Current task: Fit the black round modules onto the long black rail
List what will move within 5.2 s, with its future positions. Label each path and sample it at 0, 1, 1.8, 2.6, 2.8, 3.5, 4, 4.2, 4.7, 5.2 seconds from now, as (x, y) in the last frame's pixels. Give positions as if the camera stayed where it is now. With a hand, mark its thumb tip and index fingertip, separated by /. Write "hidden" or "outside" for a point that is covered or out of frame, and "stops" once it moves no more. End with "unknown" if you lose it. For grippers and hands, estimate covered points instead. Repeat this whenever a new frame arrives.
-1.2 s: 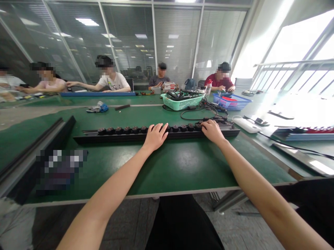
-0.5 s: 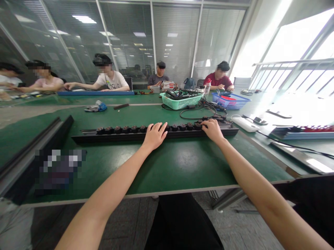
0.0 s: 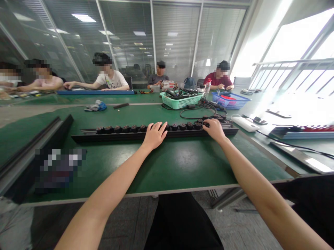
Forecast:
long black rail: (170, 134) (170, 134) (169, 134) (169, 134) (169, 134) (165, 135) (161, 135) stops
black round module: (206, 125) (208, 124) (209, 124) (208, 124) (206, 125) (202, 126) (199, 126) (199, 126) (202, 126) (203, 125)
left hand: (166, 131)/(167, 123) (166, 131)/(167, 123) (166, 131)/(167, 124) (166, 130)/(167, 125) (166, 129)/(166, 124) (156, 129)/(162, 125) (152, 128)/(159, 125) stops
right hand: (204, 126)/(203, 122) (206, 125)/(204, 123) (207, 125)/(206, 124) (205, 125)/(204, 123) (203, 126)/(202, 123) (199, 126)/(198, 124) (197, 126)/(195, 124) (197, 126)/(195, 124) (199, 126)/(198, 124) (200, 126)/(198, 123)

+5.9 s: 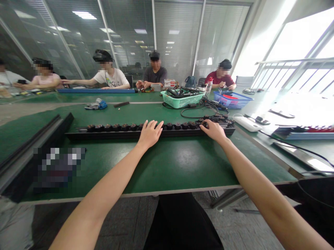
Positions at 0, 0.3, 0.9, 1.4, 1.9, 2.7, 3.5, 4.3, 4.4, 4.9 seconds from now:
black round module: (206, 125) (206, 125) (207, 125) (207, 125) (207, 125) (209, 124) (212, 124) stops
right hand: (201, 126)/(204, 122) (202, 126)/(204, 123) (203, 126)/(205, 123) (203, 126)/(204, 121) (203, 126)/(205, 124) (204, 126)/(208, 123) (207, 126)/(211, 123) (207, 127)/(211, 126) (207, 126)/(211, 125) (207, 126)/(214, 125)

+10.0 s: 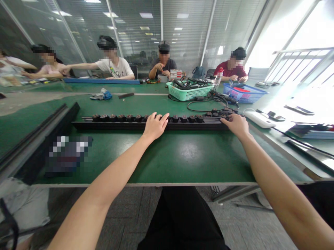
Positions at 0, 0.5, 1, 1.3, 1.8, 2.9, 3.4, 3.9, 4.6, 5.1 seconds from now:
black round module: (228, 119) (231, 119) (232, 119) (232, 119) (233, 118) (235, 118) stops
right hand: (222, 119)/(227, 119) (224, 119)/(229, 120) (225, 118)/(230, 120) (225, 119)/(230, 120) (227, 119)/(231, 120) (228, 119)/(233, 120) stops

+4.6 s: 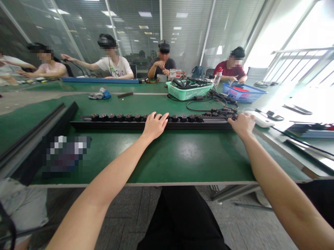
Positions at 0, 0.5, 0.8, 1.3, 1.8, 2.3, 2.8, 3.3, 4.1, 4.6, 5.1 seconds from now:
black round module: (235, 117) (236, 117) (235, 118) (236, 118) (237, 118) (238, 118) (239, 118) (240, 118) stops

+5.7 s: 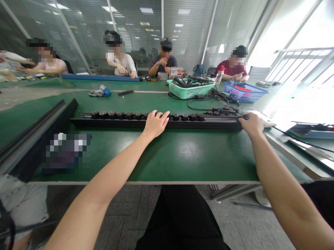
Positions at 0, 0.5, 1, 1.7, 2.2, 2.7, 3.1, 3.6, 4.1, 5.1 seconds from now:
black round module: (245, 117) (246, 117) (248, 117) (253, 117) (231, 106) (204, 109) hidden hidden hidden hidden
right hand: (239, 119)/(243, 116) (240, 119)/(243, 116) (241, 120)/(245, 116) (247, 120)/(249, 117) (227, 110)/(230, 103) (201, 111)/(202, 111) (200, 112)/(199, 112) (199, 118)/(198, 115) (199, 118)/(198, 117) (200, 119)/(202, 117)

